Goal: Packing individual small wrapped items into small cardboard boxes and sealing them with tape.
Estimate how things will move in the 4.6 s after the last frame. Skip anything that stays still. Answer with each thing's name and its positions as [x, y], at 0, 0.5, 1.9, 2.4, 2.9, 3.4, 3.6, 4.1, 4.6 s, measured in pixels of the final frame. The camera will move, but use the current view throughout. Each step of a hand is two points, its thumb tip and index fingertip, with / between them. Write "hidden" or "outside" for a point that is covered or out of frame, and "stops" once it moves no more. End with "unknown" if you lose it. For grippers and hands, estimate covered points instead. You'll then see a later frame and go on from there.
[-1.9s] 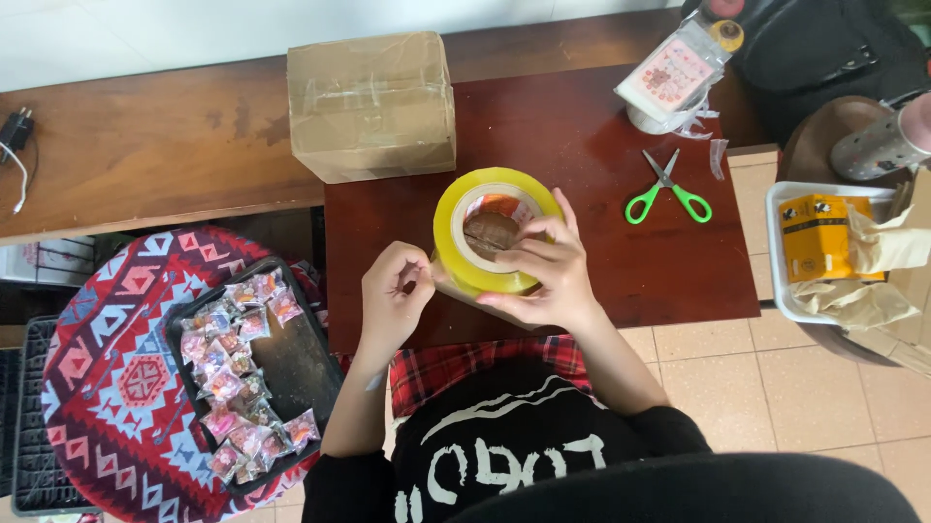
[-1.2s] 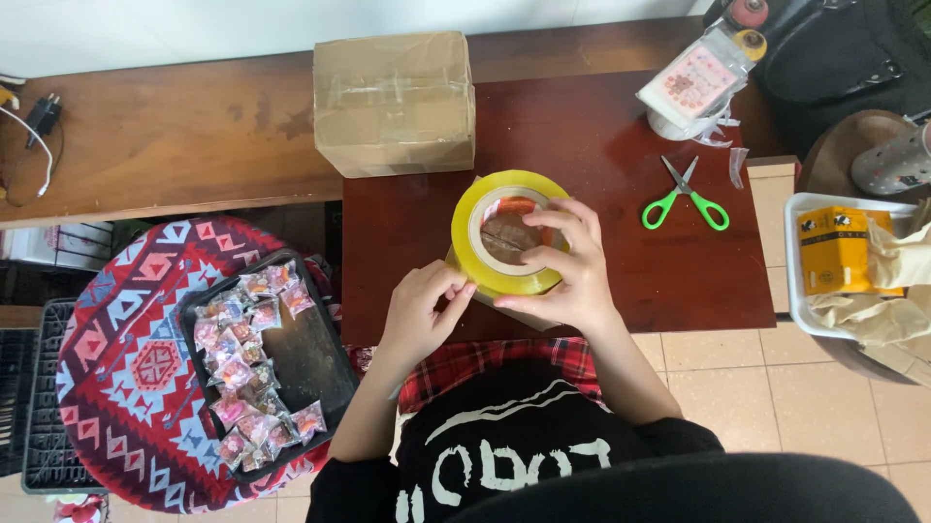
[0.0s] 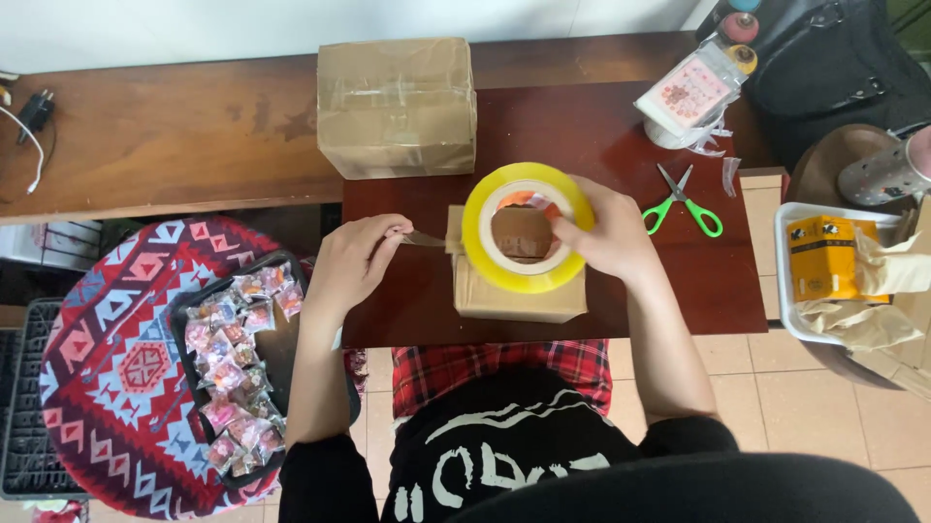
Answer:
yellow packing tape roll: [528, 228] [570, 235] [535, 173] [522, 160] [506, 151] [552, 127] [558, 117] [551, 125] [556, 130]
left hand: [400, 234]/[403, 222] [427, 255]/[439, 245] [421, 243]/[428, 234] [413, 248]/[427, 236] [411, 244]/[422, 231] [406, 261]/[414, 248] [412, 254]/[421, 237] [415, 260]/[427, 241] [450, 250]/[454, 229]
right hand: [553, 218]/[556, 179] [602, 234]/[597, 172] [575, 172]/[539, 134] [564, 148]/[516, 117] [553, 136]/[497, 116] [592, 115]/[542, 108] [593, 120]/[540, 102] [578, 127]/[531, 110] [578, 126]/[535, 114]

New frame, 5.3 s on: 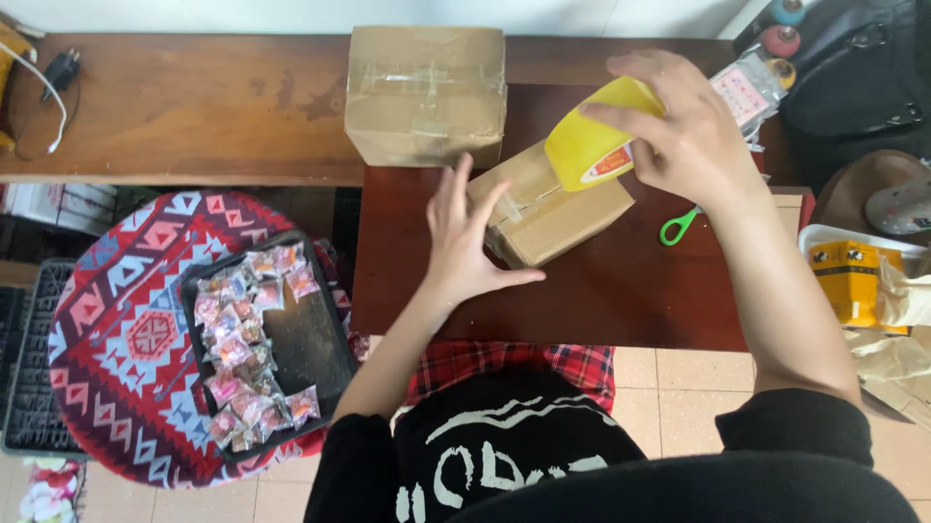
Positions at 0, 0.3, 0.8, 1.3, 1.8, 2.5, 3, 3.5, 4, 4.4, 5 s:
yellow packing tape roll: [604, 135] [621, 134] [675, 143] [680, 167] [659, 191] [639, 197] [656, 196] [672, 191] [669, 192] stops
small cardboard box: [550, 205] [554, 203] [558, 206] [560, 212] [523, 230] [508, 229] stops
green-handled scissors: [694, 216] [694, 216] [694, 216] [694, 216] [694, 216] [694, 216] [694, 216] [694, 216] [713, 225] [705, 272] [609, 257]
left hand: [534, 273]/[499, 179] [536, 270]/[509, 182] [526, 278]/[519, 192] [516, 286]/[520, 203] [471, 298]/[486, 215] [579, 306]/[579, 215] [625, 214]/[656, 192] [614, 192]/[666, 189] [637, 176]/[658, 186] [638, 170]/[656, 184] [635, 167]/[655, 183]
right hand: [641, 133]/[593, 109] [633, 137]/[669, 94] [708, 134]/[725, 93] [710, 164]/[726, 117] [688, 180]/[704, 143] [660, 197]/[721, 152] [665, 200]/[710, 163] [699, 238]/[728, 245] [705, 253]/[749, 242] [698, 295]/[707, 274] [616, 272]/[584, 267]

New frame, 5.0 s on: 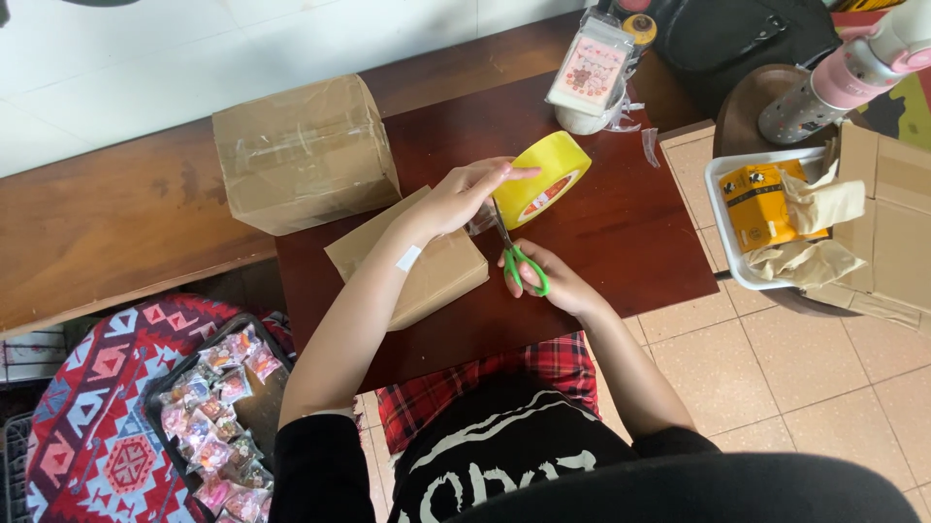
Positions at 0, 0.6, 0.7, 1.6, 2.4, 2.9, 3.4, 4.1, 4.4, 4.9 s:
yellow packing tape roll: [541, 179] [540, 180] [540, 178] [542, 176] [542, 177] [554, 171] [601, 182] [611, 192] [590, 190] [568, 193]
green-handled scissors: [514, 253] [532, 273] [546, 268] [553, 259] stops
left hand: [504, 165]/[534, 172] [489, 197]/[539, 171] [486, 198]/[537, 171] [482, 203]/[534, 172] [486, 204]/[534, 173] [480, 211]/[523, 140] [462, 221]/[487, 151] [481, 296]/[458, 241] [486, 297]/[468, 242] [320, 300]/[277, 276]
right hand: [523, 265]/[502, 266] [531, 299]/[537, 278] [551, 293]/[561, 257] [505, 228]/[513, 209] [506, 232]/[525, 197] [571, 169]/[557, 163] [641, 175]/[611, 167] [616, 179]/[613, 179] [563, 182]/[586, 172] [482, 265]/[488, 222]

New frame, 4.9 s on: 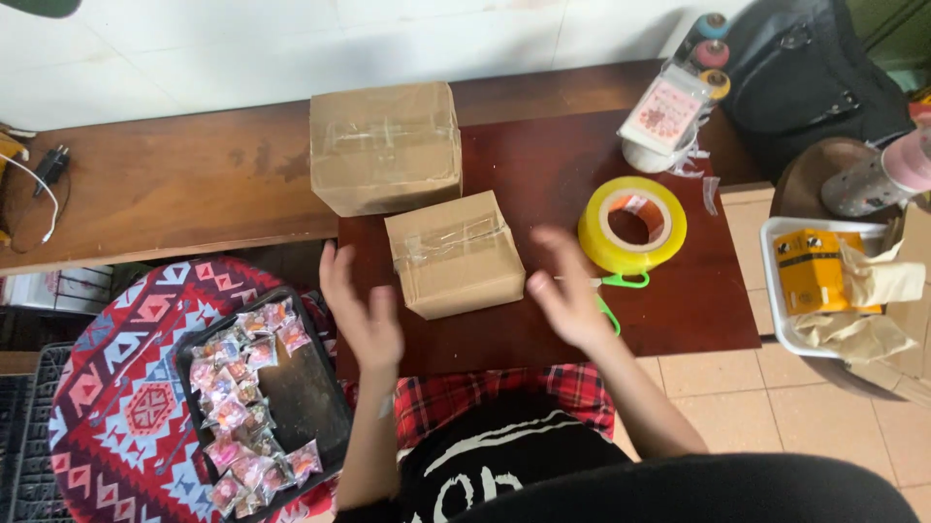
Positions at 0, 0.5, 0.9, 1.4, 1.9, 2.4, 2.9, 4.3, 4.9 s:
yellow packing tape roll: [633, 225] [633, 225] [633, 225] [633, 225] [633, 225] [633, 225] [631, 221] [563, 192] [563, 197]
small cardboard box: [454, 254] [443, 261] [347, 95] [368, 107] [376, 107] [478, 235] stops
left hand: [379, 280]/[345, 250] [423, 307]/[403, 279] [300, 121]/[283, 110] [308, 169]/[271, 149] [352, 169]/[324, 144] [439, 281]/[424, 265] [420, 293]/[402, 266] [502, 269]/[544, 284] [526, 272]/[523, 290]
right hand: [533, 276]/[546, 235] [485, 302]/[506, 252] [403, 142]/[426, 70] [419, 167]/[442, 121] [428, 175]/[440, 140] [523, 267]/[543, 253] [617, 279]/[632, 237] [560, 235]/[569, 231] [565, 233]/[567, 232]

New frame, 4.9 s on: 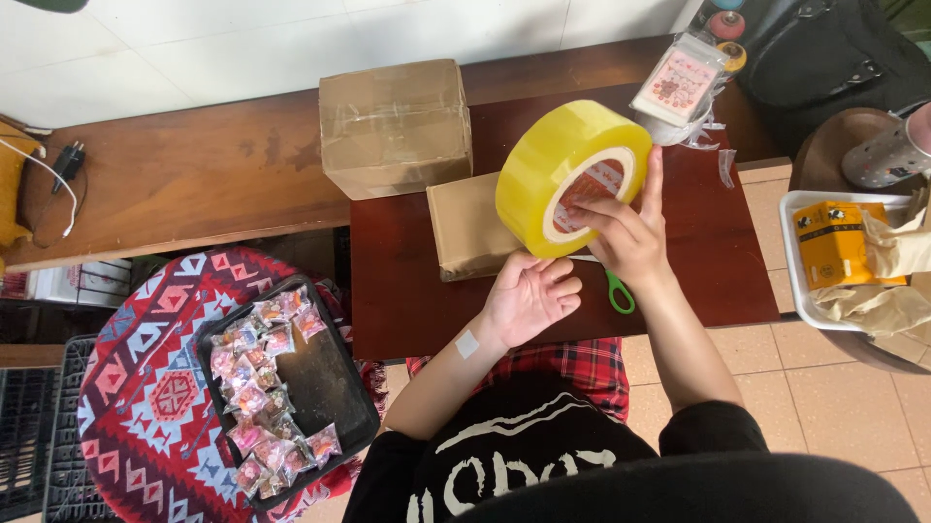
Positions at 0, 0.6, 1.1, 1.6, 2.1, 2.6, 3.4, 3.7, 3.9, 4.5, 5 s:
yellow packing tape roll: [575, 177] [595, 168] [607, 167] [588, 150] [546, 106] [467, 106] [470, 114] [466, 116] [475, 124] [507, 154] [495, 149]
small cardboard box: [489, 225] [489, 225] [489, 225] [489, 225] [489, 225] [489, 225] [489, 225] [478, 223] [483, 230] [499, 259] [480, 267]
left hand: [538, 254]/[535, 272] [543, 241]/[544, 267] [541, 265]/[530, 293] [538, 312]/[527, 328] [504, 317]/[521, 322] [497, 299]/[513, 322] [504, 299]/[498, 328] [470, 260]/[430, 162] [471, 275]/[451, 182] [480, 313]/[462, 239] [472, 325]/[451, 286]
right hand: [577, 214]/[579, 213] [582, 198]/[588, 200] [617, 144]/[610, 126] [563, 110]/[556, 135] [522, 61]/[549, 46] [473, 81]/[446, 75] [476, 113]/[451, 103] [477, 121]/[481, 107] [477, 105]/[513, 58] [510, 131]/[505, 101] [493, 114]/[488, 85]

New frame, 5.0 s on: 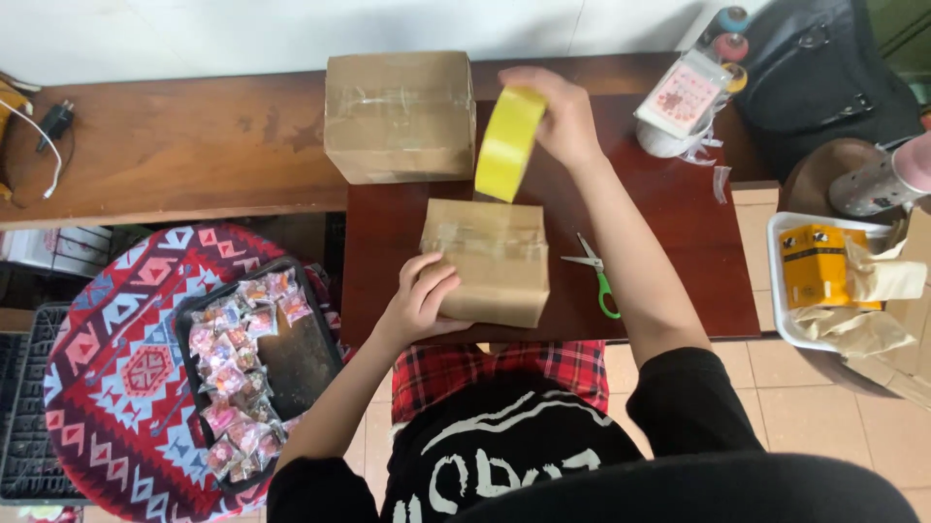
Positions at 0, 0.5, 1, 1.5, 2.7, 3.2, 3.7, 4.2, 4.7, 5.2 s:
yellow packing tape roll: [509, 144] [517, 178] [530, 168] [521, 174] [518, 190] [467, 219] [478, 201] [481, 216] [507, 193] [511, 192]
small cardboard box: [484, 261] [495, 274] [499, 278] [491, 279] [407, 244] [383, 261] [432, 260] [444, 261] [447, 267] [442, 274]
left hand: [473, 320]/[456, 279] [478, 333]/[466, 218] [495, 322]/[493, 262] [481, 317]/[468, 307] [421, 308]/[390, 219] [383, 325]/[329, 252] [432, 356]/[331, 273] [467, 319]/[412, 227] [456, 290]/[423, 234] [479, 215]/[481, 194]
right hand: [510, 108]/[508, 78] [507, 181]/[517, 141] [511, 148]/[540, 114] [520, 151]/[533, 125] [536, 186]/[536, 147] [494, 218]/[482, 175] [482, 207]/[495, 170] [498, 203]/[506, 150] [521, 193]/[517, 147] [583, 241]/[583, 212]

